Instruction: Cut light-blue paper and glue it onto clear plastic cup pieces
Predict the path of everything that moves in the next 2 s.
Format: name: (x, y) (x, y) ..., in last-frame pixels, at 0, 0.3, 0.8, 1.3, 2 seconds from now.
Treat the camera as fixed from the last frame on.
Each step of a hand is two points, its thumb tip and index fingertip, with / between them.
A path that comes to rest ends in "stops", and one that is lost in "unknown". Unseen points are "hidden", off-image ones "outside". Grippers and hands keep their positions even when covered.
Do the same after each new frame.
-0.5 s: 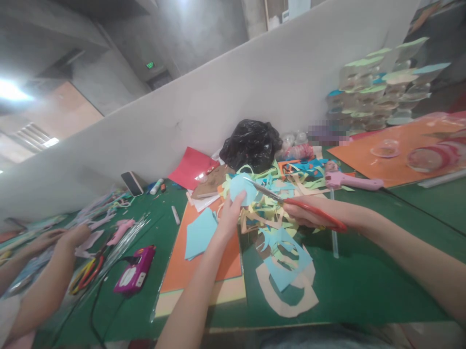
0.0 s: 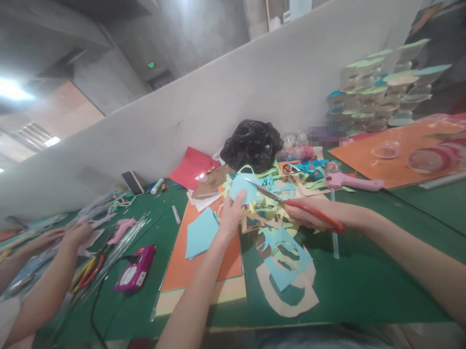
right hand: (279, 213)/(301, 218) (276, 209)/(302, 216) (283, 213)/(304, 218) (277, 208)/(305, 218) (277, 203)/(310, 223)

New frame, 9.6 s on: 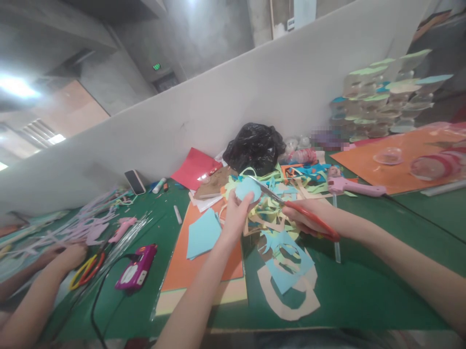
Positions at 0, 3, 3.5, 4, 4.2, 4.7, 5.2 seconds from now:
light-blue paper piece on clear plastic cup piece: (248, 189) hidden hidden (245, 193) (239, 189) stops
right hand: (275, 210)/(297, 223) (281, 214)/(301, 221) (275, 213)/(300, 221) (279, 201)/(302, 217) (281, 203)/(299, 214) (277, 220)/(298, 222) (276, 222)/(298, 225)

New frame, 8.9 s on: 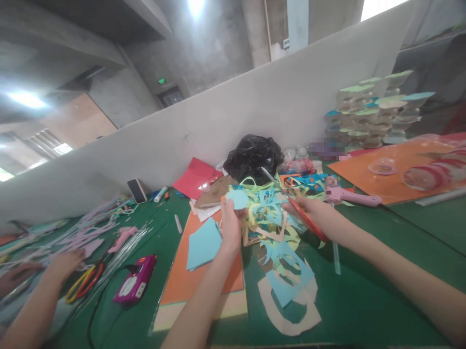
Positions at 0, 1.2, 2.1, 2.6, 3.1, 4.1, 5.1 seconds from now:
light-blue paper piece on clear plastic cup piece: (237, 199) (269, 213) (261, 209) (249, 203) (250, 208) (270, 221) (274, 224)
scissors with red and yellow handles: hidden (297, 195) (299, 195) (292, 203) (285, 210) (277, 226) (277, 226)
left hand: (232, 198)/(234, 202) (265, 208)/(262, 209) (253, 205)/(253, 205) (240, 200)/(242, 200) (239, 201)/(248, 202) (266, 214)/(271, 209) (279, 229)/(280, 211)

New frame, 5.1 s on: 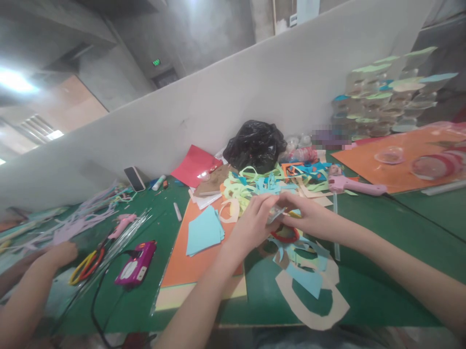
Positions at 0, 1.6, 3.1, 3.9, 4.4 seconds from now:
light-blue paper piece on clear plastic cup piece: (275, 212) (258, 196) stops
pink hot glue gun: (350, 184) (345, 182) (321, 173) (304, 189) (304, 189)
left hand: (279, 217)/(282, 199) (265, 199)/(258, 187) stops
right hand: (282, 218)/(274, 210) (351, 184)/(353, 185) (304, 185)/(311, 198) (291, 203)/(305, 216) (291, 202)/(310, 220)

